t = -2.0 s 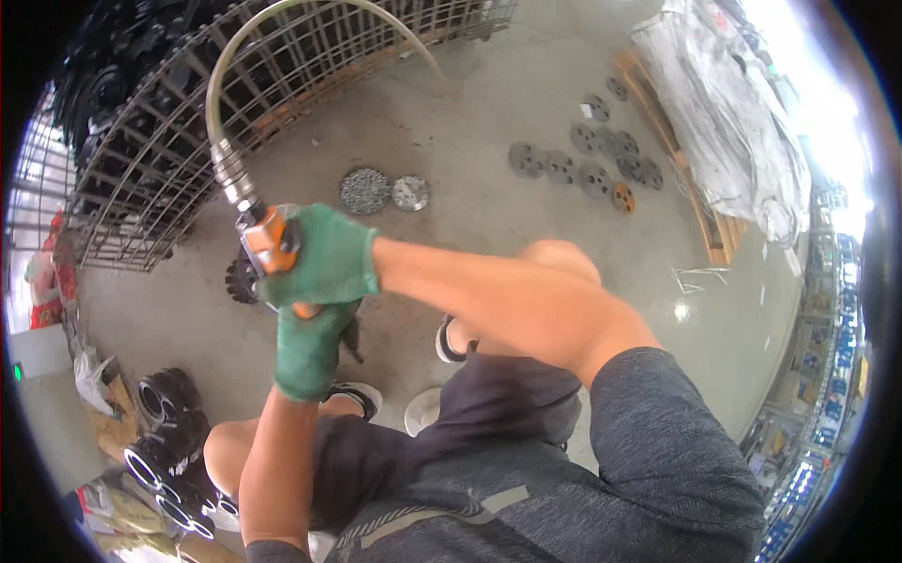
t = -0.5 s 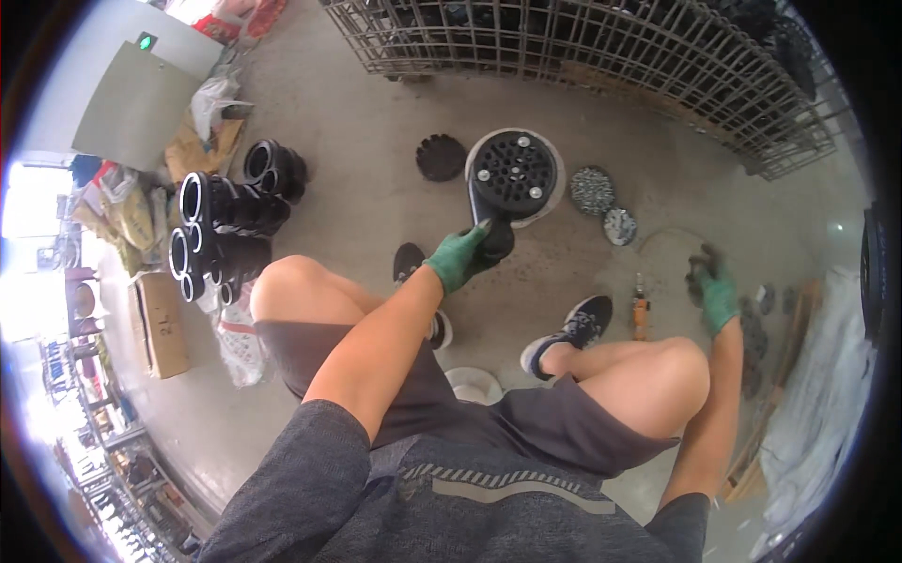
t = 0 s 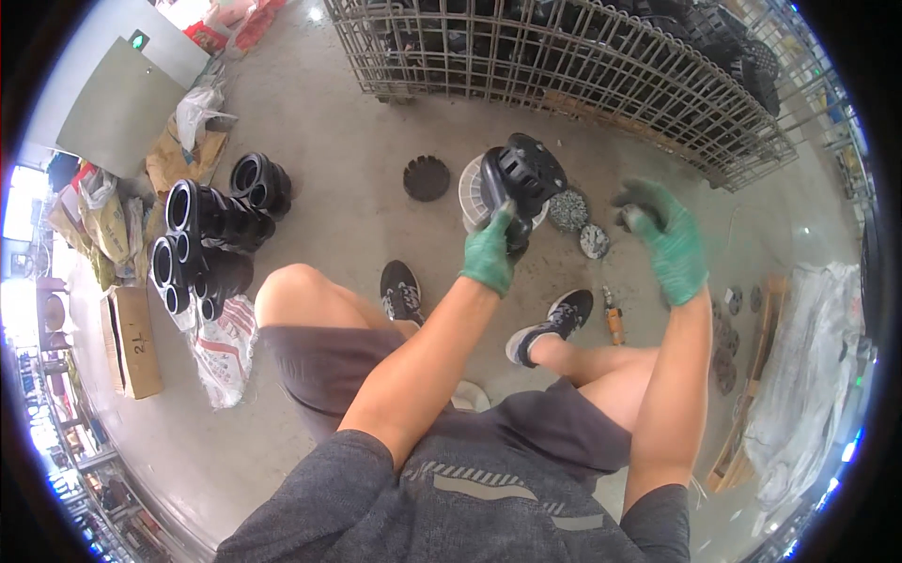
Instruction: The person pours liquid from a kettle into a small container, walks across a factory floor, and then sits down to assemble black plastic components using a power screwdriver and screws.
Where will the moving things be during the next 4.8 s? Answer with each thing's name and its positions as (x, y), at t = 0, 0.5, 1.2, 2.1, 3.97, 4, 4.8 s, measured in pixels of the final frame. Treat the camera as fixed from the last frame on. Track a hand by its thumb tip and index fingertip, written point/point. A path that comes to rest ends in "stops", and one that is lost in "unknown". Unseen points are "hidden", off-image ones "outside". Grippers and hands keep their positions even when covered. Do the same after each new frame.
black pump housing with screwed-on cover: (519, 183) (436, 157) (229, 157) (228, 171) (246, 174) stops
left hand: (508, 202)/(511, 205) (433, 132)/(424, 143) (243, 168)/(233, 164) (244, 195)/(235, 187) outside outside outside
right hand: (629, 211)/(627, 183) (595, 208)/(588, 179) (580, 220)/(568, 193) (556, 210)/(543, 183) (502, 220)/(494, 202) (500, 216)/(493, 199) (539, 183)/(534, 171)

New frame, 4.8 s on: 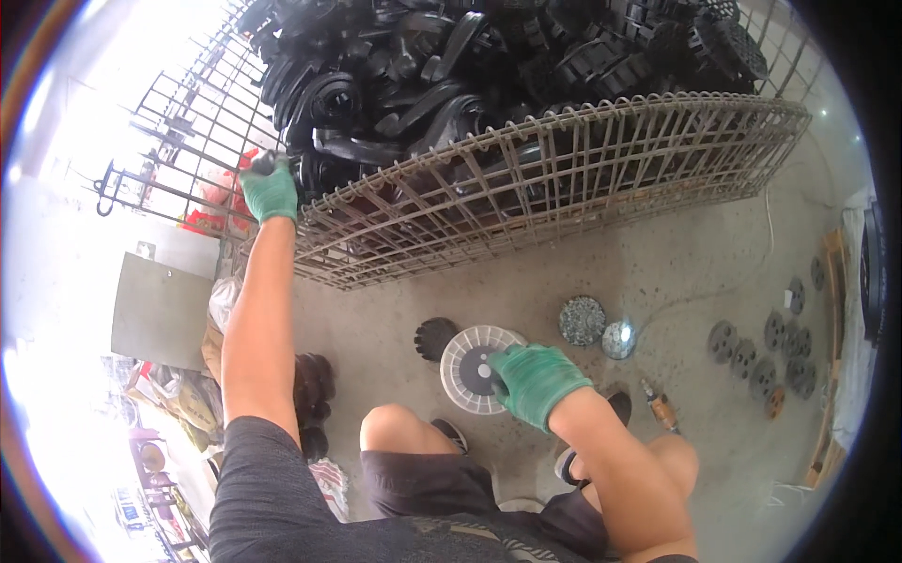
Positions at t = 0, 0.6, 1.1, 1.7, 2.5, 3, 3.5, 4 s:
black plastic pump housing: (293, 172) (331, 316) (466, 441) (492, 383) (500, 405) (500, 453) stops
round black perforated cover: (435, 339) (435, 339) (435, 339) (435, 339) (435, 339) (435, 339) (441, 340) (397, 347)
left hand: (281, 155)/(262, 166) (210, 310)/(244, 249) (442, 376)/(458, 373) (435, 374)/(428, 349) (417, 377)/(411, 350) (380, 365)/(382, 349) (446, 363)/(445, 357) (366, 356)/(384, 347)
right hand: (503, 384)/(500, 366) (501, 338)/(501, 280) (490, 473)/(493, 462) (493, 411)/(507, 398) (524, 405)/(530, 397) (524, 427)/(545, 387) (525, 492)/(528, 466) (499, 442)/(503, 410)

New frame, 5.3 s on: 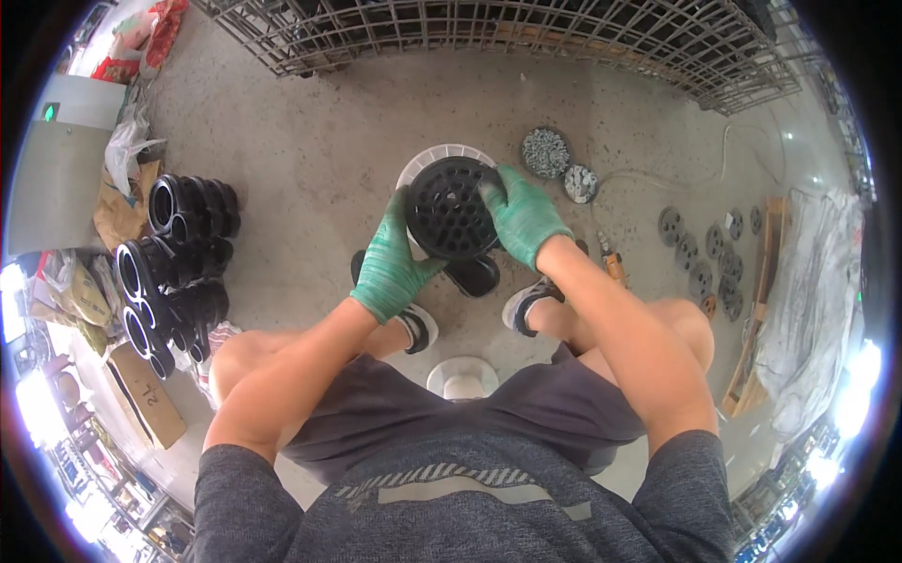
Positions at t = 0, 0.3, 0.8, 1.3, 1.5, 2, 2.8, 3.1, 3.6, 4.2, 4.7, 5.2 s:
round black perforated cover: (454, 208) (460, 205) (460, 208) (458, 205) (458, 205) (458, 206) (456, 205) (458, 189) stops
small silver screws: hidden hidden hidden hidden hidden hidden hidden hidden hidden (572, 148) (523, 209) (505, 222)
left hand: (455, 241)/(410, 185) (438, 249)/(422, 180) (437, 248)/(429, 179) (435, 245)/(424, 179) (435, 245)/(424, 179) (437, 245)/(423, 180) (428, 242)/(436, 168) (461, 271)/(475, 212) (470, 271)/(489, 216) (481, 252)/(496, 207) (489, 152)/(544, 183) (484, 166)/(527, 189)
right hand: (487, 184)/(497, 177) (491, 197)/(506, 187) (497, 205)/(503, 192) (500, 201)/(499, 189) (501, 200)/(500, 188) (499, 200)/(497, 189) (535, 212)/(534, 208) (548, 177)/(549, 159) (537, 166)/(536, 153) (573, 148)/(569, 142) (545, 220)/(532, 186) (530, 227)/(517, 199)

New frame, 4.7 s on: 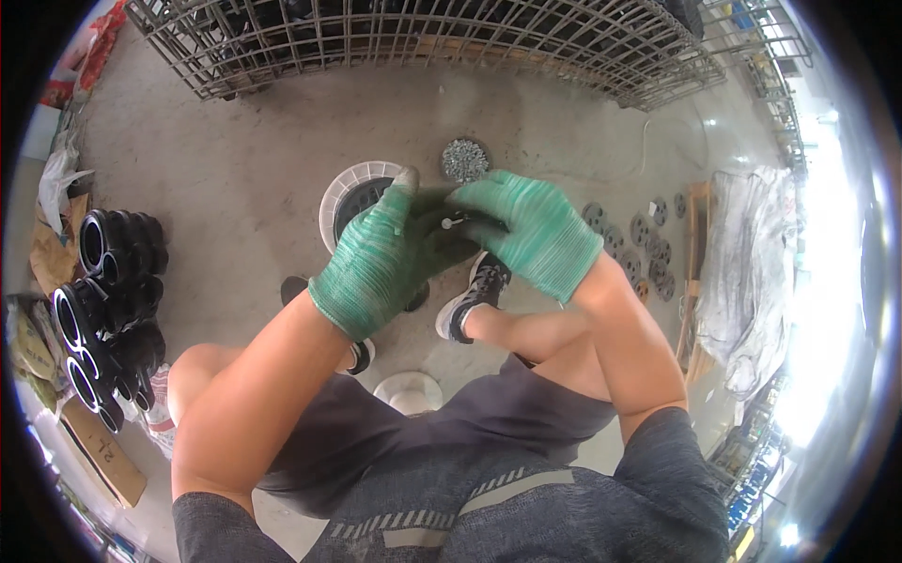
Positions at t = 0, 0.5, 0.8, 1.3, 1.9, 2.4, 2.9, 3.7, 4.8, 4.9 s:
small silver screws: (450, 222) (434, 237) (433, 237) (413, 235) (386, 223) (360, 212) (363, 208) hidden hidden hidden
silver metal washers: hidden hidden hidden hidden hidden hidden hidden (519, 192) (454, 273) (456, 272)
left hand: (413, 169)/(469, 194) (409, 184)/(452, 202) (407, 189)/(450, 208) (407, 213)/(437, 206) (384, 193)/(395, 207) (357, 171)/(369, 195) (360, 173)/(371, 192) (373, 175)/(385, 183) (402, 203)/(474, 230) (393, 193)/(451, 217)
right hand: (473, 231)/(457, 200) (459, 240)/(444, 213) (455, 240)/(451, 213) (501, 156)/(504, 149) (523, 198)/(523, 191) (492, 205)/(498, 192) (500, 199)/(498, 192) (519, 190)/(516, 191) (435, 283)/(413, 254) (449, 276)/(416, 249)

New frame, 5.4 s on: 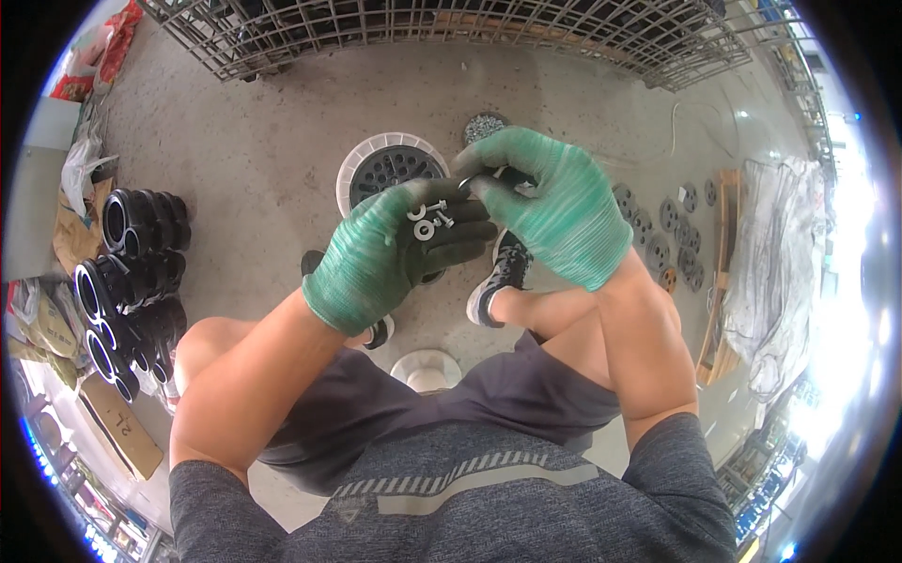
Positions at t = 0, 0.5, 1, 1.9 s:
small silver screws: (441, 214) (434, 224) (412, 227) hidden
silver metal washers: (421, 224) (417, 234) (407, 239) hidden
left hand: (421, 165)/(471, 185) (435, 190)/(456, 192) (414, 186)/(436, 183) (438, 203)/(450, 202)
right hand: (489, 186)/(470, 162) (460, 200)/(445, 173) (433, 225)/(435, 191) (461, 206)/(471, 184)

